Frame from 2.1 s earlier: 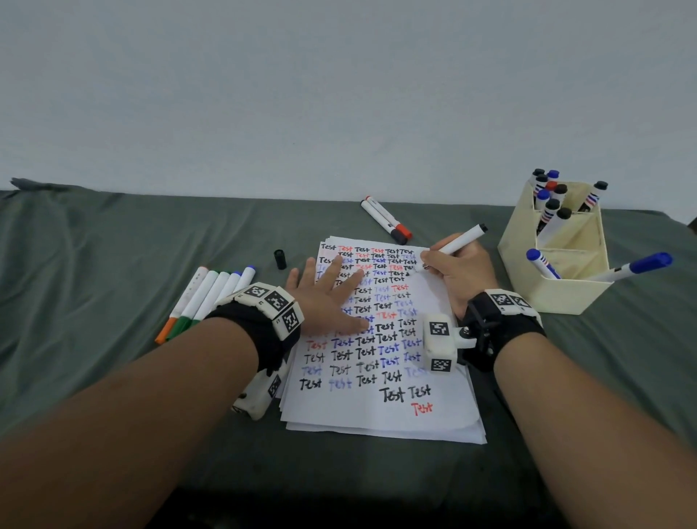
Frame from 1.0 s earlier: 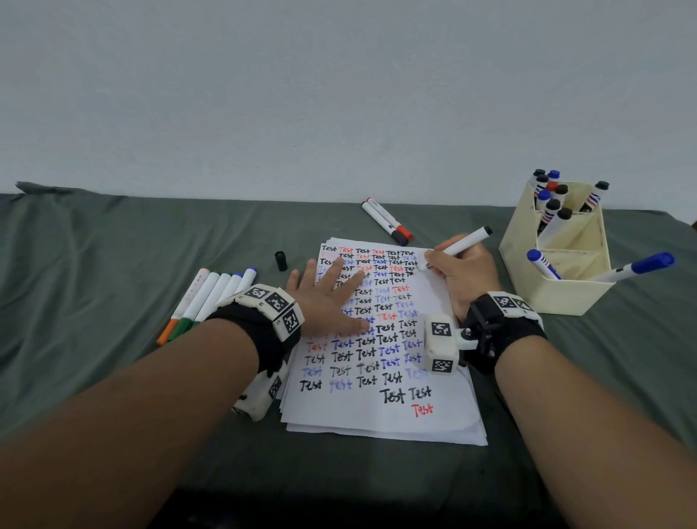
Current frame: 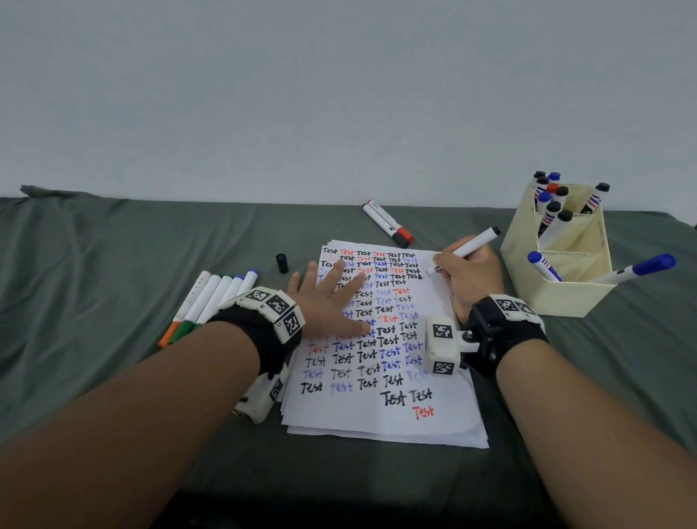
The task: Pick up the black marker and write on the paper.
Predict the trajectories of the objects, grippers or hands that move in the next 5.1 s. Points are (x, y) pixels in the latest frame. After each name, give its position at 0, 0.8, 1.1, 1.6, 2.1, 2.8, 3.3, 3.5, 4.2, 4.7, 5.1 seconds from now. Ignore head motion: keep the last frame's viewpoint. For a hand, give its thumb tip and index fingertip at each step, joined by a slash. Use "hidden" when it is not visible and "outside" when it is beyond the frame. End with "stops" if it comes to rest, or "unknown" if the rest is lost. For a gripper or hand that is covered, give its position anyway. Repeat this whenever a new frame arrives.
black marker with white barrel: (470, 247) (458, 266) (438, 271) (420, 270) (415, 272) (411, 277) (418, 277) (424, 269) (594, 187) (580, 203) (570, 214)
black marker cap: (282, 263) (282, 263) (282, 263) (281, 264) (363, 262) (371, 271) (381, 278) (386, 273) hidden hidden hidden
left hand: (369, 330)/(362, 277) (369, 329)/(362, 275) (368, 324)/(363, 277) (272, 264)/(281, 257) (355, 264)/(360, 257) (360, 267)/(368, 275) (372, 314)/(345, 265) stops
right hand: (437, 260)/(442, 253) (425, 268)/(434, 265) (439, 267)/(429, 262) (421, 276)/(425, 267) (419, 278)/(422, 269) (418, 277)/(419, 268) (419, 278)/(423, 269) (428, 264)/(429, 259) (594, 171)/(598, 137) (499, 205)/(501, 179) (414, 303)/(428, 266)

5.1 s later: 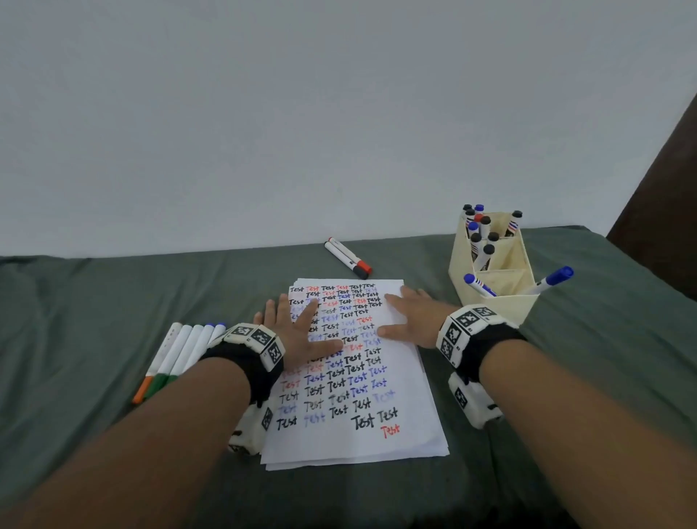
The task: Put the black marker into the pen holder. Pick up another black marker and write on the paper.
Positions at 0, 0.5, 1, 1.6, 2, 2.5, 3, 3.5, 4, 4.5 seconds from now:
black marker with printed label: (345, 260) (345, 260) (350, 267) (323, 246) (359, 264) (367, 293) (367, 285) (367, 282) (369, 264) (390, 257)
black marker cap: (360, 273) (360, 273) (359, 271) (332, 242) (341, 233) (306, 266) (277, 292) (260, 314) stops
left hand: (342, 345)/(313, 301) (348, 294)/(345, 262) (346, 268)/(351, 255) (324, 247)/(317, 245) (358, 256)/(348, 230) (349, 293)/(339, 296) (272, 295)/(275, 285) (257, 316)/(267, 306) (346, 362)/(335, 310) (345, 362)/(335, 311)
right hand: (376, 328)/(387, 293) (373, 329)/(383, 298) (373, 326)/(383, 298) (374, 320)/(385, 293) (365, 309)/(371, 264) (369, 302)/(376, 303) (378, 293)/(385, 295) (382, 289)/(385, 295) (389, 282)/(369, 264) (384, 252)/(382, 260)

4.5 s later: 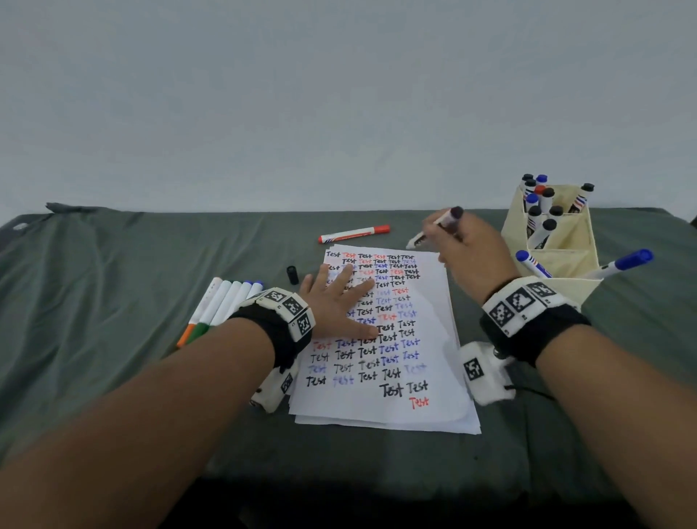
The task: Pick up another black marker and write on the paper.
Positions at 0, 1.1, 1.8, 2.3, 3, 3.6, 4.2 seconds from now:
black marker with printed label: (436, 227) (452, 256) (457, 257) (461, 255) (465, 255) (462, 263) (442, 275)
left hand: (378, 332)/(371, 281) (378, 333)/(371, 281) (378, 334)/(370, 281) (378, 334)/(370, 281) (378, 335)/(370, 282) (377, 334)/(371, 281) (345, 294)/(346, 262)
right hand: (429, 221)/(426, 229) (425, 261)/(439, 258) (429, 262)/(442, 260) (432, 259)/(444, 258) (438, 260)/(450, 255) (432, 264)/(444, 261) (432, 278)/(434, 269)

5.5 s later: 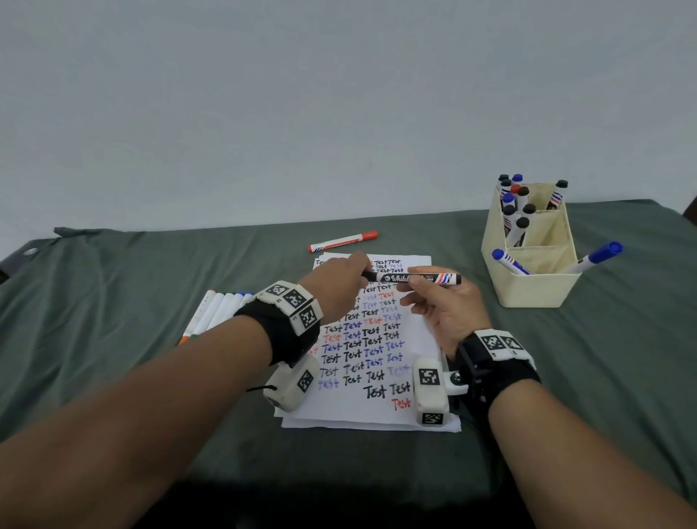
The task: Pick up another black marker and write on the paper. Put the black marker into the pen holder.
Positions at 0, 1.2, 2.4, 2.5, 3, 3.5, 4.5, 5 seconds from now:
black marker with printed label: (415, 278) (545, 127) (522, 241) stops
red marker: (343, 241) (343, 241) (343, 241) (343, 241) (343, 241) (345, 242) (380, 267) (371, 270)
black marker cap: (369, 276) (497, 173) hidden hidden hidden hidden hidden hidden
left hand: (361, 275)/(365, 274) (374, 322)/(347, 278) (374, 323)/(348, 277) (374, 323)/(348, 277) (362, 294)/(345, 280) (319, 253)/(317, 253) (356, 283)/(366, 245) (353, 275)/(352, 273)
right hand: (410, 279)/(410, 274) (548, 119)/(610, 43) (420, 238)/(417, 202) (394, 267)/(393, 231) (380, 304)/(388, 274) (383, 302)/(392, 277) (377, 271)/(362, 257) (382, 272)/(369, 260)

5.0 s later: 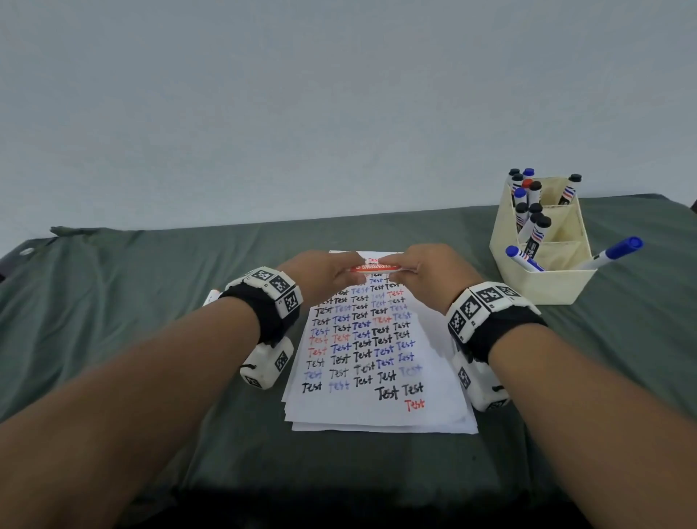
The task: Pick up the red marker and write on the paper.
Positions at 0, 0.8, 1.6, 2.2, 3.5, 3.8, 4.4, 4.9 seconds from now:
red marker: (379, 268) (383, 263) (439, 229) (451, 256) (452, 259) (456, 258) stops
left hand: (361, 273)/(359, 272) (280, 280)/(293, 281) (369, 345)/(361, 288) stops
right hand: (391, 270)/(377, 258) (396, 266)/(387, 254) (437, 214)/(438, 229) (424, 264)/(437, 259) (427, 265)/(437, 260) (432, 264)/(441, 260) (435, 266)/(444, 261) (437, 258)/(450, 254)

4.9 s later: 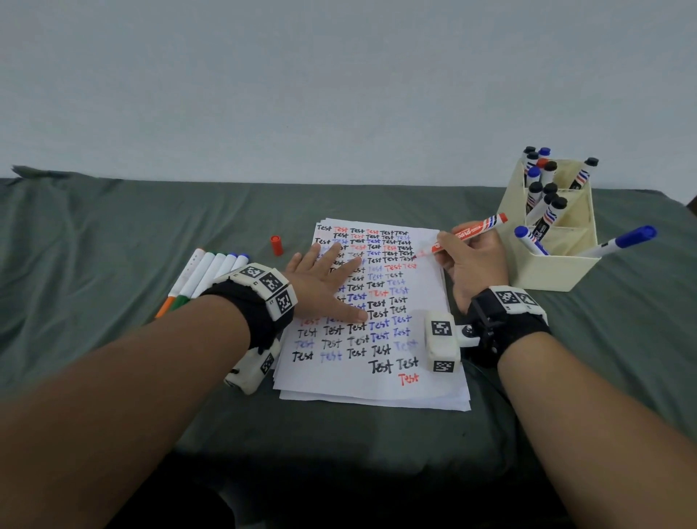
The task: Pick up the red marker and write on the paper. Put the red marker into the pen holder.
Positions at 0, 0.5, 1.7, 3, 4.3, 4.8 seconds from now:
red marker: (467, 232) (448, 243) (415, 244) (422, 239) (534, 196) (534, 196)
red marker cap: (277, 244) (277, 244) (357, 231) (387, 235) hidden hidden
left hand: (365, 320)/(358, 260) (364, 319)/(358, 260) (344, 225)/(347, 228) (367, 297)/(348, 244) stops
right hand: (440, 234)/(454, 231) (435, 239)/(435, 239) (420, 245)/(426, 235) (426, 245)/(434, 235) (635, 230)/outside (514, 250)/(579, 242)

